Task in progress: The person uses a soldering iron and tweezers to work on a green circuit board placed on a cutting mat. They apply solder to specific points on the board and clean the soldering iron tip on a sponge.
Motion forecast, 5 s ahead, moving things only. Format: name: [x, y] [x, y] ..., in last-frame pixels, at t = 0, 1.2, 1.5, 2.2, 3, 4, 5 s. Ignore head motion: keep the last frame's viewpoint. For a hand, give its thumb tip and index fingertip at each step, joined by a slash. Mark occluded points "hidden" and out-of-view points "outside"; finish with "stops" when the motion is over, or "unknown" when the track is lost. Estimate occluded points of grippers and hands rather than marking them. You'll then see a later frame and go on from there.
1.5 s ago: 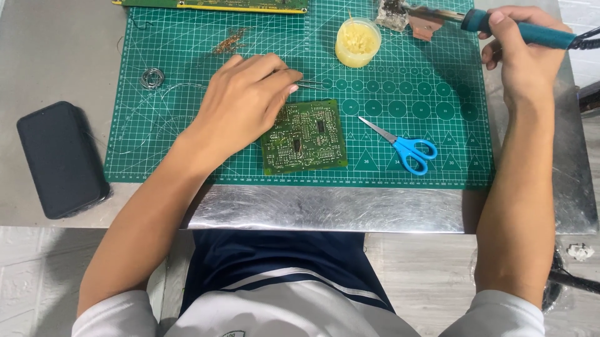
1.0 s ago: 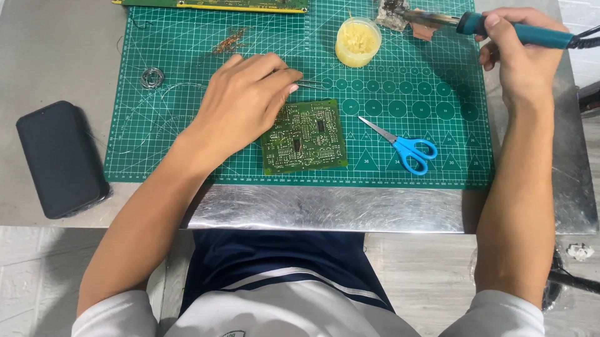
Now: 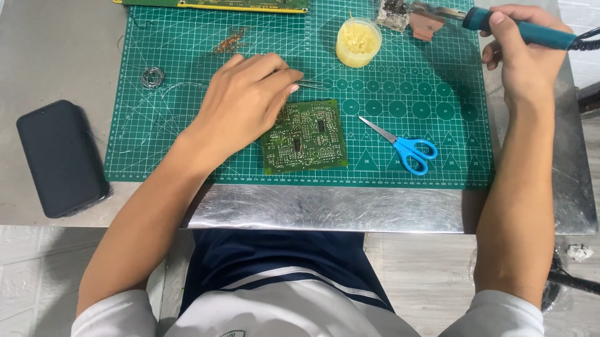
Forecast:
teal-handled soldering iron: [483, 21] [486, 16] [484, 18] [483, 20] [479, 22] [486, 17] [526, 22]
right hand: [497, 13]/[494, 16] [499, 11]/[495, 12] [497, 12]/[494, 12] [495, 14]/[491, 14] [490, 16]/[488, 16] [500, 12]/[493, 12] [554, 6]/[536, 27]

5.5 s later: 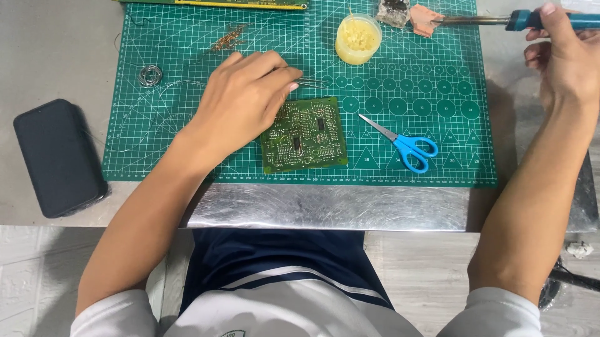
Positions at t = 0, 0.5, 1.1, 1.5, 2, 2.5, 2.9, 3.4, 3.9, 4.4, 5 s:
teal-handled soldering iron: [527, 20] [522, 29] [519, 36] [532, 28] [525, 25] [520, 29] [520, 28] [495, 13] [487, 15] stops
right hand: [546, 9]/[539, 18] [538, 21]/[530, 23] [529, 44]/[534, 27] [552, 23]/[543, 22] [544, 20]/[538, 18] [532, 31]/[532, 19] [532, 29]/[535, 17] [512, 11]/[519, 9] [499, 17]/[503, 11] [498, 18]/[503, 10] [495, 21]/[500, 11]

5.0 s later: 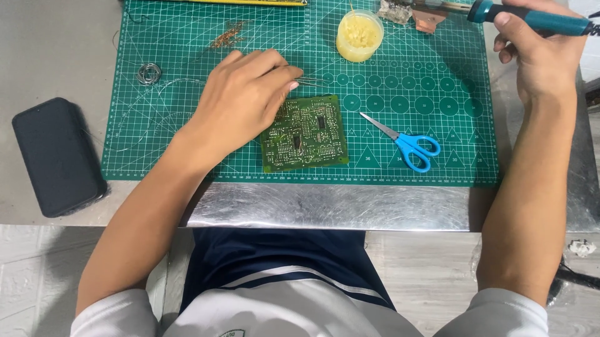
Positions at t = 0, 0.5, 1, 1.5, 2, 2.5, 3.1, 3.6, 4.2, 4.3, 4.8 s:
right hand: [500, 17]/[505, 6] [498, 18]/[505, 5] [497, 20]/[504, 5] [497, 21]/[501, 8] [505, 17]/[509, 10] [516, 4]/[517, 13] [512, 8]/[506, 21] [510, 7]/[502, 8] [494, 12]/[490, 5] stops

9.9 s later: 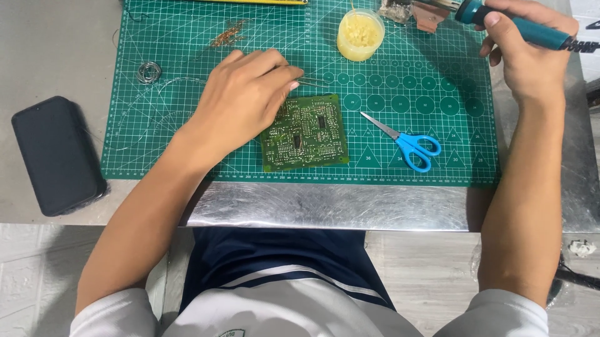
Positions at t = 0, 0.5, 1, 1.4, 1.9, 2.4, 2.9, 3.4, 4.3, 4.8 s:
teal-handled soldering iron: [476, 13] [495, 11] [493, 19] [483, 19] [484, 20] [484, 19] [481, 19] [467, 23] [480, 22] [474, 26]
right hand: [491, 13]/[487, 5] [519, 5]/[511, 15] [518, 5]/[509, 24] [508, 7]/[497, 18] [506, 6]/[495, 16] [506, 6]/[495, 18] [504, 8]/[494, 21] [481, 15]/[475, 16] [503, 9]/[492, 25] [492, 11]/[482, 23]

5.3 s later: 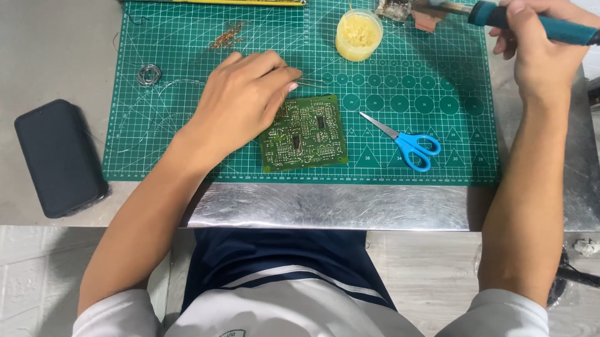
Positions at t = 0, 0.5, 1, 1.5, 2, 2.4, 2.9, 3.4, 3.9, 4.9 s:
teal-handled soldering iron: [490, 15] [502, 21] [504, 14] [507, 14] [505, 13] [503, 15] [503, 15] [501, 16] stops
metal tweezers: [303, 81] [325, 1] [351, 41] [366, 15] [365, 12] stops
left hand: [290, 83]/[296, 76] [311, 4]/[315, 4] [345, 41]/[351, 40] [356, 15]/[357, 10] [357, 13]/[358, 8] [360, 15]/[359, 10] [358, 7]/[360, 3] [360, 16]/[358, 10] [350, 15]/[356, 8] [359, 13]/[360, 10]
right hand: [515, 2]/[504, 19] [520, 3]/[517, 24] [523, 1]/[516, 17] [526, 5]/[524, 11] [525, 1]/[523, 12] [523, 2]/[521, 13] [524, 0]/[520, 17] [520, 1]/[521, 19] outside/[519, 16] [518, 1]/[517, 39]

